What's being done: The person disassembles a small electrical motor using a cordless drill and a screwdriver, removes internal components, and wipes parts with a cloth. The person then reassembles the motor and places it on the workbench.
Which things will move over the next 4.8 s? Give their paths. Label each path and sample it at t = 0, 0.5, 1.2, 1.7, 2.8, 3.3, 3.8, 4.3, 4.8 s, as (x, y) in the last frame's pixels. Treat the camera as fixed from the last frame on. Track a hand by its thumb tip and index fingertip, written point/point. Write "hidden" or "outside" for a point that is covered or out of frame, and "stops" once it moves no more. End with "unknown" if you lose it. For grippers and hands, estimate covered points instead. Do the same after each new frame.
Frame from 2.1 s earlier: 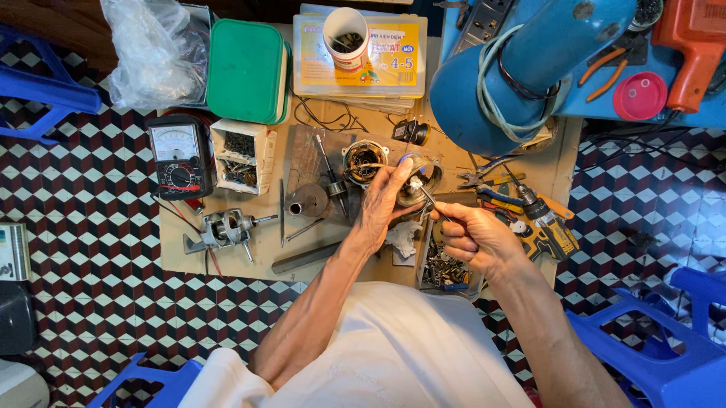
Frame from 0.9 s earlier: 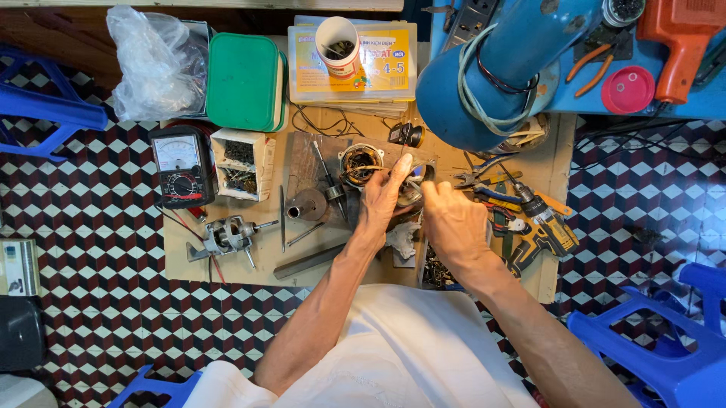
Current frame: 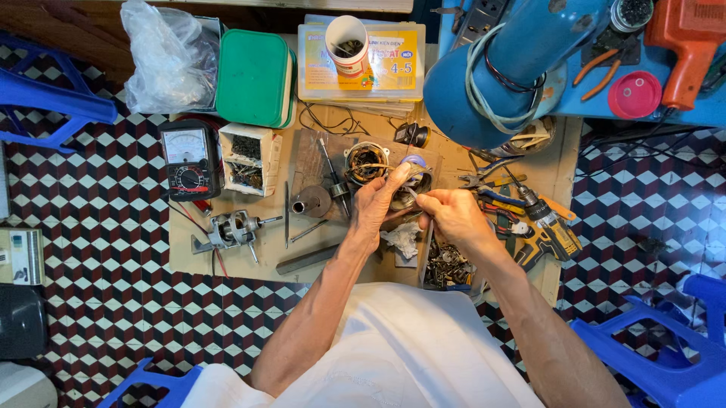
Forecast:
round metal motor end cover: (410, 185) (417, 187) (370, 159) (387, 166) (402, 174) (409, 182) (424, 193) stops
metal tweezers with white wad: (413, 195) (419, 204) (429, 217) (447, 215) (444, 174) stops
left hand: (400, 171)/(405, 184) (418, 181)/(410, 186) (350, 145)/(365, 151) (354, 148)/(390, 152) (368, 152)/(399, 154) (381, 164)/(399, 160) (404, 161)/(427, 180) (395, 159)/(419, 181) (393, 159)/(419, 183)
right hand: (421, 197)/(421, 209) (419, 203)/(420, 197) (432, 203)/(421, 212) (448, 198)/(435, 208) (456, 204)/(466, 188) (451, 206)/(465, 187) (445, 199)/(445, 181) (447, 196)/(444, 183) (447, 193)/(445, 180)

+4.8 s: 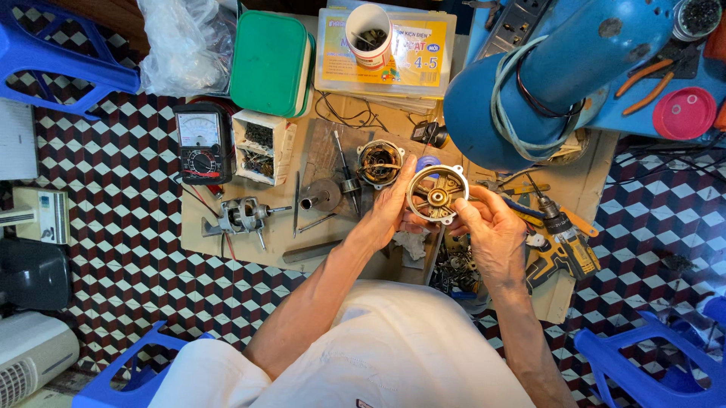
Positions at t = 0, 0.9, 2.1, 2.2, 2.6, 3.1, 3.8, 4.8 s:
round metal motor end cover: (438, 194) (439, 198) (345, 253) (321, 253) (283, 250) (258, 226) (251, 197) (336, 152)
motor rotor with long steel shaft: (348, 180) (348, 180) (348, 180) (348, 180) (343, 178) (346, 177) (346, 173) (391, 233)
left hand: (407, 160)/(433, 186) (436, 195)/(432, 187) (318, 233)/(345, 231) (295, 237)/(322, 234) (255, 236)/(281, 229) (228, 211)/(257, 205) (229, 188)/(257, 185) (331, 144)/(322, 134)
right hand: (461, 203)/(461, 188) (463, 207)/(463, 190) (369, 246)/(364, 233) (347, 233)/(342, 230) (344, 195)/(360, 178) (347, 190)/(365, 176) (341, 181)/(362, 186) (378, 263)/(394, 246)

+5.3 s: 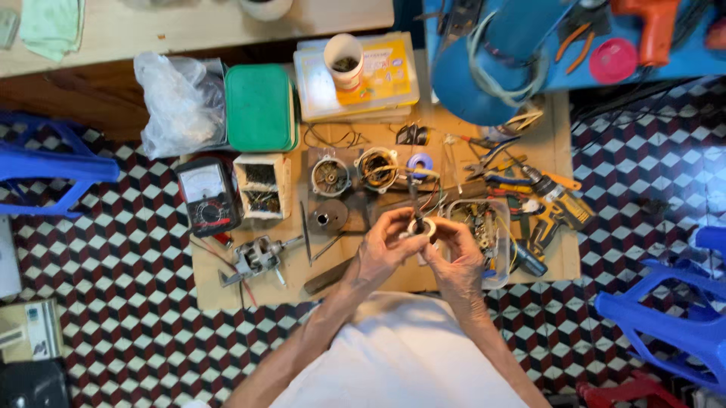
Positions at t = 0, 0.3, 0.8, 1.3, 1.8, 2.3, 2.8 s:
motor rotor with long steel shaft: (419, 220) (440, 214) (412, 214) (429, 220) (446, 215) (446, 216) (441, 213)
left hand: (420, 240)/(412, 214) (446, 217)/(441, 210) (420, 213)/(416, 215) (438, 222)/(432, 222) (456, 222)/(447, 218) (454, 219)/(450, 219) (449, 216)/(445, 220)
right hand: (419, 245)/(429, 224) (443, 238)/(450, 215) (535, 165)/(537, 146) (515, 100)/(540, 80) (528, 85)/(544, 65) (624, 64)/(626, 42) (625, 58)/(623, 46)

